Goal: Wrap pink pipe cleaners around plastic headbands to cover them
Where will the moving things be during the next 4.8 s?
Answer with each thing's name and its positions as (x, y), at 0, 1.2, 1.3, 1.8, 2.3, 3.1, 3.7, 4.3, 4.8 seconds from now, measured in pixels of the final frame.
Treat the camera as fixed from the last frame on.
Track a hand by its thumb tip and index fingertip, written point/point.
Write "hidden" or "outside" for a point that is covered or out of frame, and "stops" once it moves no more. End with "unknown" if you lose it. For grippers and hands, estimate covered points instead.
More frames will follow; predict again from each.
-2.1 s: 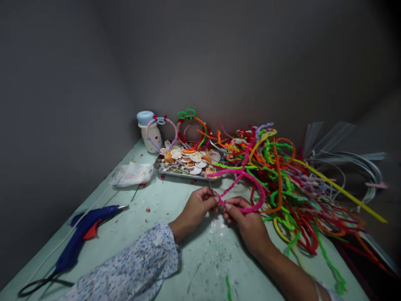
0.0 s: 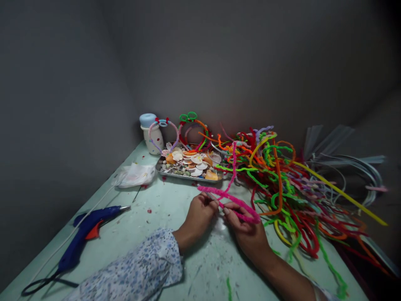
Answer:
pink-wrapped plastic headband: (238, 201) (238, 259) (238, 257) (241, 244) (248, 197) (261, 183) (260, 175) (253, 188) (249, 191)
pink pipe cleaner: (234, 175) (227, 170) (225, 172) (229, 170) (225, 176) (222, 181) (217, 179) (216, 179) (213, 178)
left hand: (219, 203)/(216, 205) (219, 203)/(219, 207) (219, 203)/(218, 207) (222, 205)/(219, 203) (221, 210)/(228, 207) (227, 207)/(230, 203) (227, 205)/(229, 204) (224, 203)/(226, 202) (223, 203)/(225, 202)
right hand: (226, 211)/(224, 209) (230, 210)/(224, 205) (230, 210)/(224, 205) (230, 206)/(226, 204) (231, 205)/(229, 206) (236, 204)/(234, 205) stops

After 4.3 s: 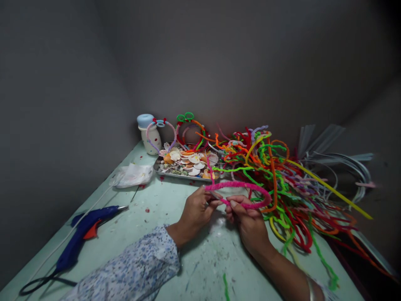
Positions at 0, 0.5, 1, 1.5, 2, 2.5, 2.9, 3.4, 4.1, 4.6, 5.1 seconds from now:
pink-wrapped plastic headband: (248, 186) (244, 189) (242, 193) (238, 202) (246, 190) (266, 169) (243, 170) (242, 170) (244, 169) (248, 169) (249, 168)
pink pipe cleaner: (212, 177) (210, 177) (209, 179) (209, 182) (185, 200) (194, 200) (189, 203) (191, 204) (212, 194) (221, 178) (221, 176)
left hand: (220, 201)/(223, 200) (220, 201)/(222, 200) (220, 200)/(222, 199) (218, 199)/(219, 203) (218, 198)/(215, 196) (225, 210)/(231, 211) (223, 199)/(225, 195) (225, 202)/(229, 199) (226, 204)/(227, 205) (224, 201)/(224, 204) (223, 200)/(224, 203)
right hand: (231, 200)/(229, 201) (230, 199)/(228, 200) (229, 199)/(227, 201) (231, 201)/(227, 203) (231, 197)/(230, 198) (237, 198)/(235, 194) (231, 200)/(231, 201) (230, 203)/(231, 204) (229, 205)/(229, 205) (228, 201)/(227, 203) (228, 200)/(227, 202)

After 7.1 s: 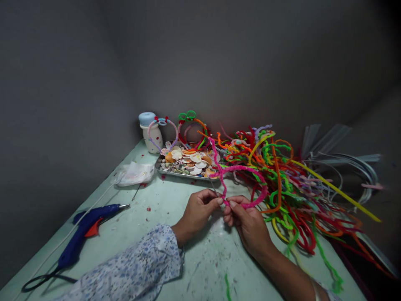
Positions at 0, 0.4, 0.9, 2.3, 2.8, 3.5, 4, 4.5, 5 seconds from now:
pink-wrapped plastic headband: (257, 172) (257, 172) (256, 175) (249, 175) (246, 175) (247, 174) (248, 175) (252, 173) (251, 175)
pink pipe cleaner: (219, 169) (221, 169) (218, 171) (206, 173) (197, 177) (198, 176) (212, 179) (217, 173) (216, 173)
left hand: (225, 199)/(221, 204) (226, 199)/(224, 203) (226, 198)/(222, 203) (212, 185)/(210, 175) (208, 186)/(208, 176) (202, 180)/(203, 180) (204, 190)/(207, 175) (222, 200)/(220, 200) (223, 199)/(218, 201)

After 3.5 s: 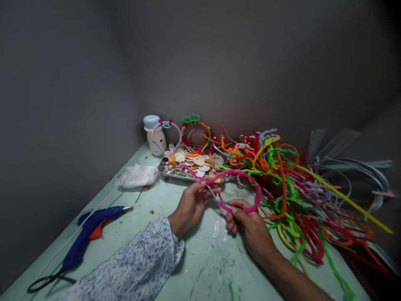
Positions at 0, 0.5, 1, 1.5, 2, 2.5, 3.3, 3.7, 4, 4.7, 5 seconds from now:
pink-wrapped plastic headband: (252, 179) (252, 180) (257, 178) (256, 179) (254, 181) (251, 183) (250, 183) (255, 175) (256, 174) (254, 173) (252, 171)
pink pipe cleaner: (202, 180) (216, 182) (220, 177) (220, 177) (219, 180) (214, 188) (215, 188) (216, 181) (219, 184) (214, 189) (215, 187)
left hand: (206, 184)/(207, 183) (207, 194)/(211, 179) (226, 205)/(224, 204) (227, 203)/(222, 205) (224, 205)/(222, 207) (220, 208)/(220, 210) (219, 206)/(219, 209) (226, 204)/(221, 209) (225, 206)/(222, 199) (231, 210)/(234, 210) (228, 208)/(233, 210)
right hand: (231, 206)/(229, 205) (231, 206)/(229, 205) (234, 204)/(233, 203) (233, 204)/(230, 204) (232, 205)/(229, 206) (230, 207)/(227, 208) (230, 207)/(228, 208) (235, 207)/(233, 205) (237, 207)/(235, 205) (240, 206)/(238, 205) (235, 208)/(233, 207)

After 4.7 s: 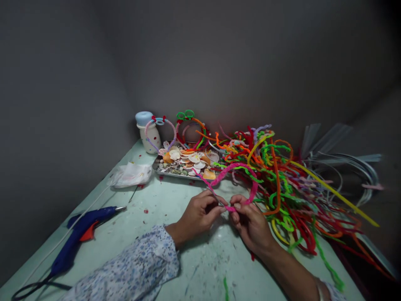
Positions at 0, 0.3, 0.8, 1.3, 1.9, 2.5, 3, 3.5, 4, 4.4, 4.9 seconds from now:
pink-wrapped plastic headband: (248, 170) (247, 168) (252, 168) (252, 172) (252, 177) (254, 177) (255, 177) (255, 176) (262, 161) (244, 171) (240, 172)
pink pipe cleaner: (209, 186) (209, 185) (206, 184) (203, 186) (201, 185) (201, 185) (200, 184) (196, 187) (196, 196) (191, 203) (187, 210)
left hand: (225, 207)/(228, 207) (222, 206)/(227, 207) (221, 204)/(225, 205) (219, 203)/(223, 204) (218, 204)/(223, 203) (219, 205)/(223, 203) (219, 204)/(222, 201) (220, 204)/(221, 204) (223, 208)/(228, 209) (224, 205)/(228, 203) (227, 208)/(229, 206)
right hand: (234, 203)/(232, 202) (229, 206)/(227, 204) (228, 205)/(227, 207) (226, 204)/(224, 206) (226, 203)/(225, 204) (226, 203)/(225, 204) (227, 202)/(226, 204) (226, 203)/(226, 203) (239, 199)/(237, 205) (234, 202)/(232, 211) (232, 203)/(230, 213)

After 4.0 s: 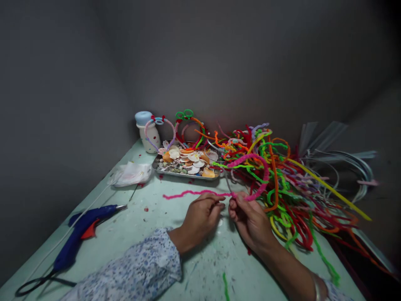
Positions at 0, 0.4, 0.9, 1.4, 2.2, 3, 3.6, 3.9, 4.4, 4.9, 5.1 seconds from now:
pink-wrapped plastic headband: (259, 158) (242, 168) (238, 169) (236, 169) (241, 168) (246, 166) (248, 166) (248, 166) (247, 169) stops
pink pipe cleaner: (195, 193) (190, 200) (187, 207) (202, 196) (212, 171) (209, 173) (209, 173) (209, 173) (205, 173) (203, 178) (204, 174)
left hand: (222, 205)/(227, 206) (223, 202)/(226, 199) (225, 204)/(227, 202) (226, 205)/(225, 205) (225, 204)/(222, 205) (224, 203)/(220, 206) (223, 200)/(220, 201) (221, 199)/(218, 201) (220, 198)/(217, 201) (220, 198)/(215, 203) (220, 196)/(215, 197)
right hand: (237, 196)/(235, 201) (232, 199)/(231, 207) (230, 199)/(229, 210) (229, 202)/(229, 213) (227, 202)/(226, 209) (226, 202)/(224, 208) (226, 200)/(224, 207) (226, 202)/(224, 207) stops

